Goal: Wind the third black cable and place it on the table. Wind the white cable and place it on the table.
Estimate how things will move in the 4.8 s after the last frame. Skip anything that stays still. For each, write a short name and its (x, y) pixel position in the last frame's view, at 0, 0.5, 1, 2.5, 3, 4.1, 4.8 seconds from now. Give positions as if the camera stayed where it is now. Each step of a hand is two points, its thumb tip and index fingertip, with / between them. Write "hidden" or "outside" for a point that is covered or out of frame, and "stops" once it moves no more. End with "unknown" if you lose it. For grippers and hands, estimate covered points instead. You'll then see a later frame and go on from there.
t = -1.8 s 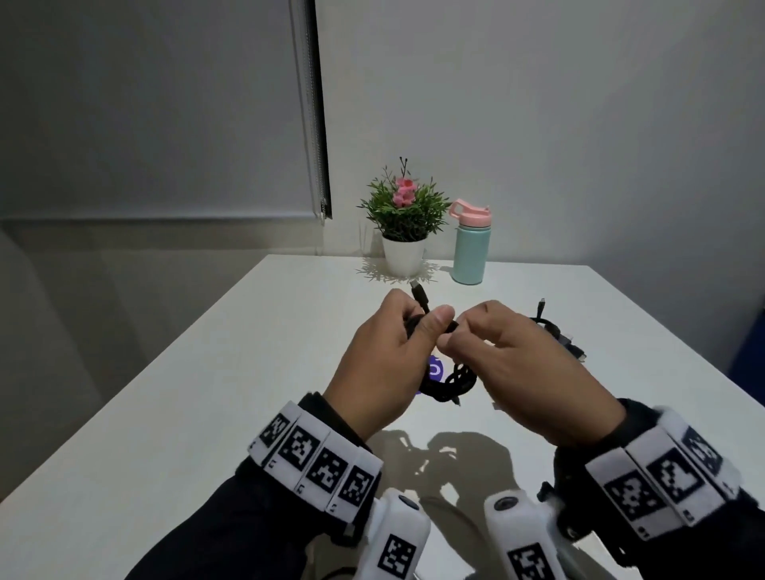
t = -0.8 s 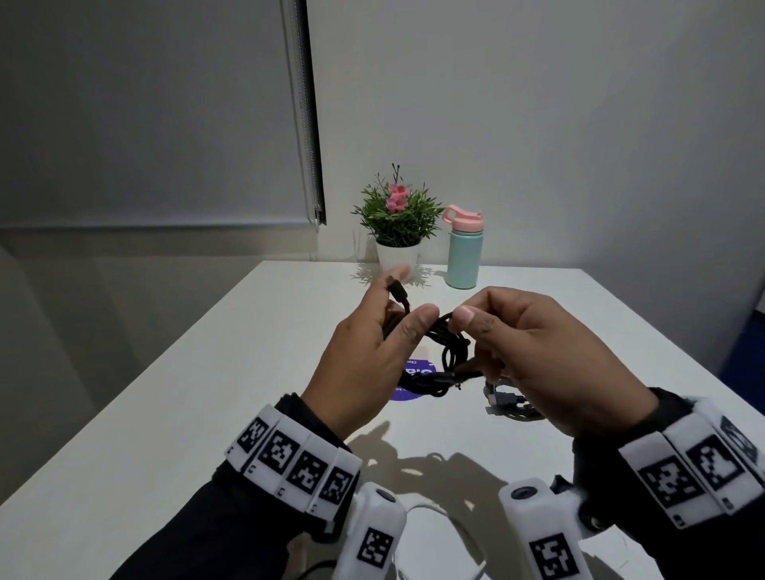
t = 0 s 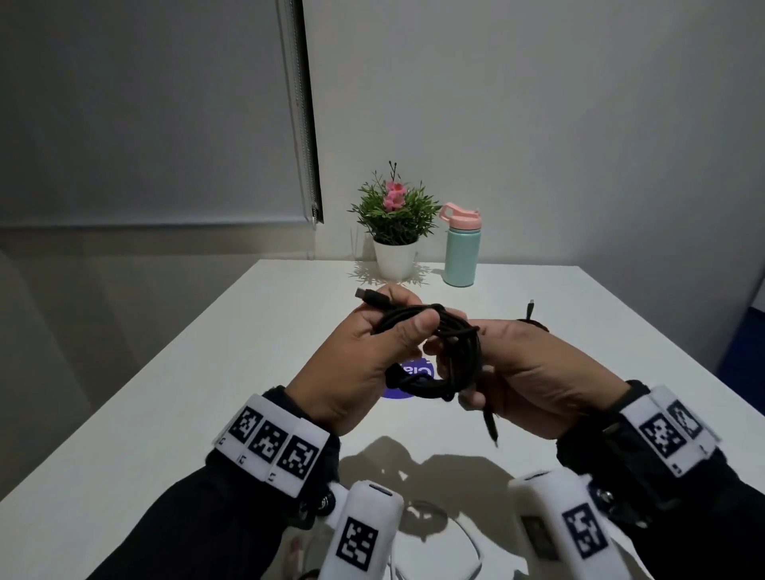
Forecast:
thick black USB cable: (433, 350) (403, 323) (441, 305) (476, 391) (464, 439) stops
white cable: (454, 530) (454, 530) (454, 530) (454, 530) (454, 530) (381, 452) (405, 480)
left hand: (433, 317)/(425, 319) (417, 309)/(396, 303) (443, 309)/(441, 290) (387, 408)/(388, 393) (354, 407)/(357, 409) (283, 379)/(298, 377) (326, 373)/(329, 324)
right hand: (437, 341)/(427, 357) (419, 343)/(411, 342) (450, 316)/(452, 324) (492, 391)/(468, 354) outside/(361, 579) (568, 354)/(580, 357) (508, 380)/(492, 369)

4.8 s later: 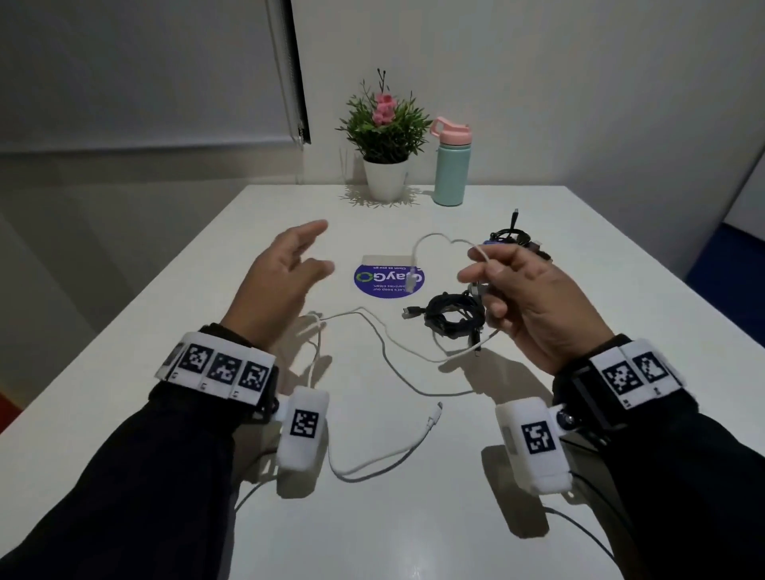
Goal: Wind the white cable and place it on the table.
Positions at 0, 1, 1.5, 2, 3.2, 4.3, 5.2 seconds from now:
white cable: (400, 341) (391, 186) (364, 170) (365, 191) (354, 159) (395, 234) (428, 228)
left hand: (328, 263)/(327, 222) (362, 121)/(387, 132) (330, 78)/(382, 69) (387, 119)/(450, 140) (363, 171)/(382, 164) (394, 153)/(390, 235) (414, 203)/(432, 218)
right hand: (488, 262)/(475, 255) (425, 197)/(426, 228) (384, 241)/(382, 263) (416, 196)/(400, 216) (389, 246)/(401, 263) (399, 224)/(375, 199) (440, 190)/(427, 205)

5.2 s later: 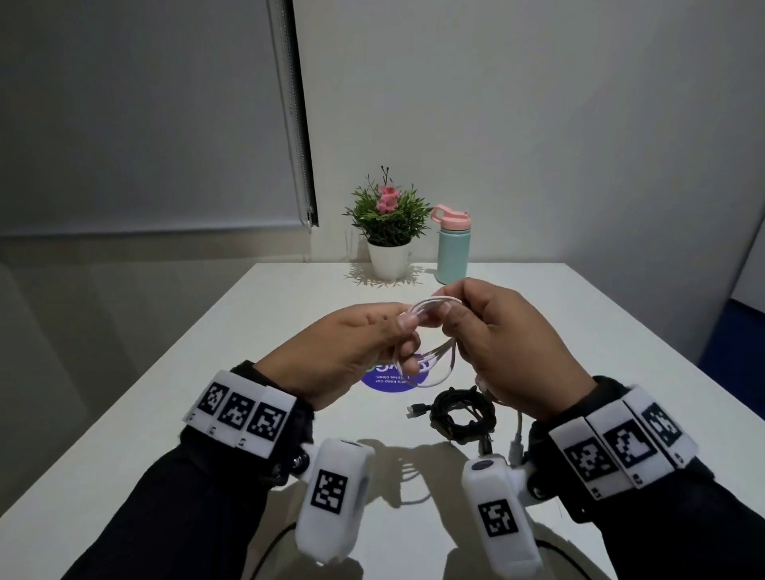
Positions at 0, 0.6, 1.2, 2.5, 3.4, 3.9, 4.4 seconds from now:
white cable: (430, 341) (433, 336) (442, 328) (428, 330) (434, 339) (400, 318) (422, 336)
left hand: (416, 313)/(435, 324) (414, 302)/(416, 327) (434, 296)/(436, 328) (414, 302)/(435, 320) (428, 316)/(428, 305) (392, 304)/(388, 318) (402, 310)/(413, 325)
right hand: (441, 298)/(429, 313) (460, 275)/(440, 275) (432, 316)/(433, 334) (457, 284)/(441, 298) (454, 334)/(444, 333) (404, 329)/(399, 332) (433, 302)/(450, 333)

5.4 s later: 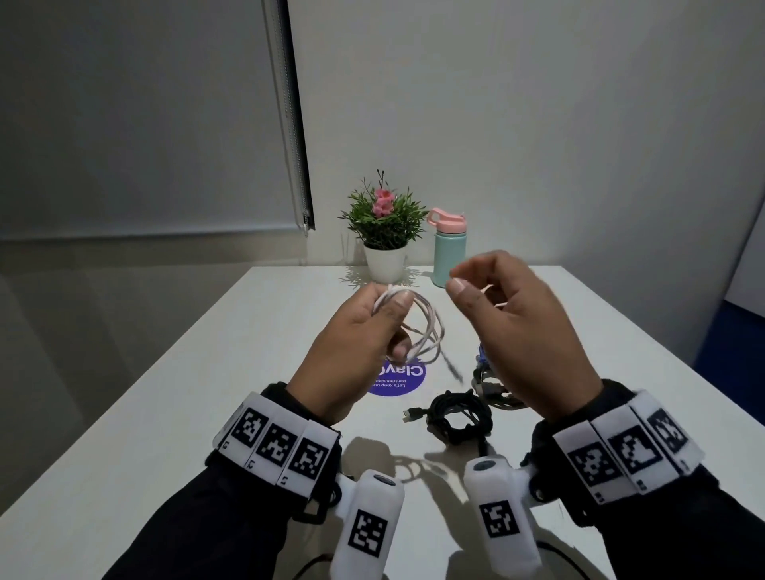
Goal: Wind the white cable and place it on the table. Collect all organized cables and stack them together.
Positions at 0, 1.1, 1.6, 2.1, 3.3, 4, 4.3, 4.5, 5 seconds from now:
white cable: (418, 326) (416, 349) (432, 355) (424, 335) (415, 343) (382, 422) (389, 442) (384, 443) (393, 455)
left hand: (406, 294)/(415, 311) (403, 303)/(408, 319) (418, 315)/(416, 330) (419, 320)/(423, 310) (403, 296)/(422, 330) (361, 387)/(387, 399) (367, 402)/(386, 422) (363, 402)/(381, 424) (374, 410)/(388, 433)
right hand: (456, 281)/(453, 285) (417, 311)/(428, 344) (435, 310)/(466, 333) (425, 318)/(420, 333) (417, 339)/(424, 361) (494, 457)/(492, 458) (588, 552)/(596, 531) (603, 527)/(600, 494) outside

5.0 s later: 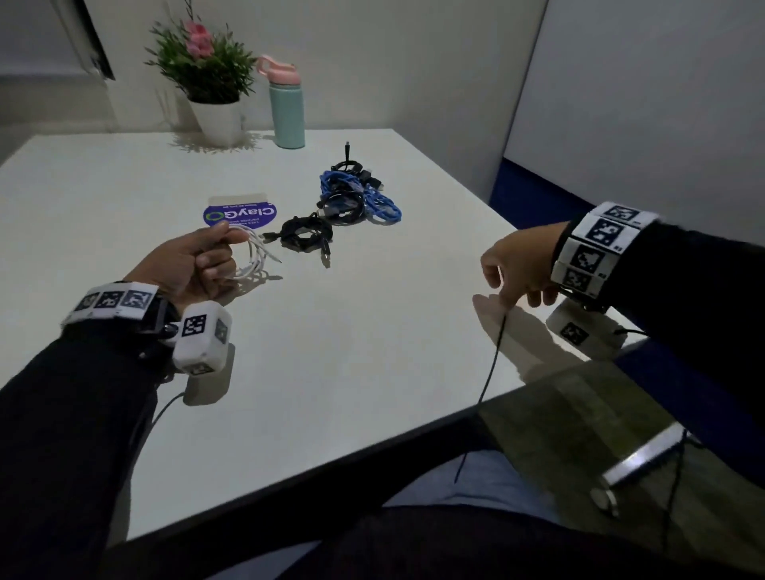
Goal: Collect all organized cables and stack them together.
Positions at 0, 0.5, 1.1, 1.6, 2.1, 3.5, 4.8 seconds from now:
thick black USB cable: (305, 233) (305, 233) (305, 233) (292, 238) (207, 221) (223, 237) (214, 237)
white cable: (249, 252) (243, 251) (223, 247) (218, 241) hidden hidden hidden
black zip tie: (485, 389) (366, 306) (207, 189) (157, 190) stops
coiled black cable with silver plug: (342, 208) (342, 208) (342, 208) (342, 208) (342, 208) (229, 219) (226, 231)
coiled blue cable: (343, 183) (343, 183) (343, 183) (343, 183) (343, 183) (343, 183) (225, 200)
left hand: (224, 220)/(240, 234) (218, 219)/(234, 233) (191, 220)/(210, 231) (218, 220)/(227, 226) (209, 195)/(223, 199) (216, 205)/(229, 214) (200, 184)/(220, 196)
right hand: (503, 310)/(500, 288) (443, 303)/(441, 303) (278, 195)/(273, 195) (295, 248)/(299, 237) (218, 227)/(209, 221) (236, 203)/(229, 203) (214, 205)/(213, 191)

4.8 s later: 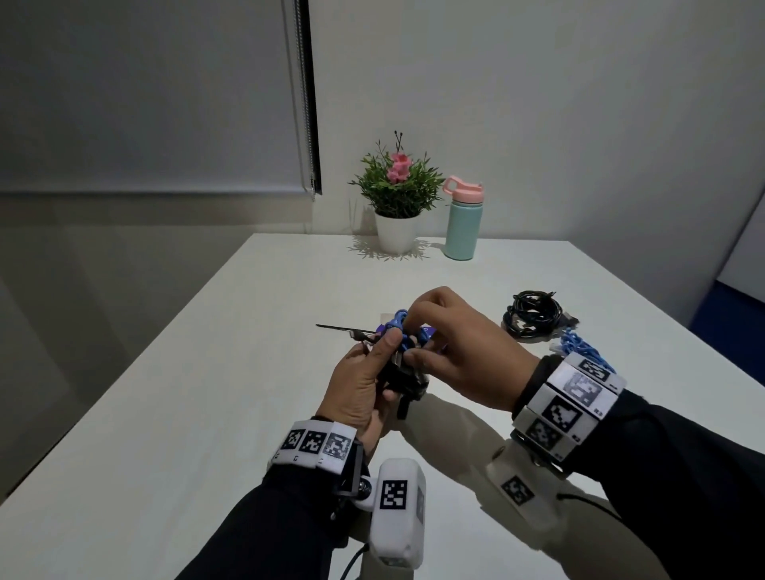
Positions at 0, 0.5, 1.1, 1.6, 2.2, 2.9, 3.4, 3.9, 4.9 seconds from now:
thick black USB cable: (397, 385) (399, 391) (402, 395) (399, 390) (400, 404) (395, 399) (389, 403) (394, 402) hidden
coiled black cable with silver plug: (406, 373) (415, 384) (416, 386) (410, 382) hidden hidden hidden hidden hidden
coiled blue cable: (406, 330) (420, 352) (423, 355) (410, 358) (408, 379) (400, 374) (373, 350) (384, 348) hidden
coiled glossy black cable: (532, 317) (521, 327) (497, 312) (420, 329) (418, 349) (410, 339) (404, 336) (421, 339) (400, 362)
small coiled black cable: (540, 305) (540, 305) (540, 305) (540, 305) (540, 305) (540, 305) (540, 305) (501, 318) (411, 339)
left hand: (399, 329)/(410, 334) (415, 346)/(415, 364) (414, 346)/(417, 365) (409, 339)/(413, 351) (414, 356)/(420, 356) (408, 345)/(399, 341) (410, 341)/(409, 337) (410, 345)/(406, 339) (413, 342)/(414, 337)
right hand: (408, 353)/(410, 337) (508, 313)/(525, 314) (496, 335)/(510, 328) (432, 350)/(437, 341) (462, 303)/(456, 309) (439, 339)/(439, 329) (424, 361)/(396, 354) (507, 327)/(516, 332) (423, 369)/(401, 368)

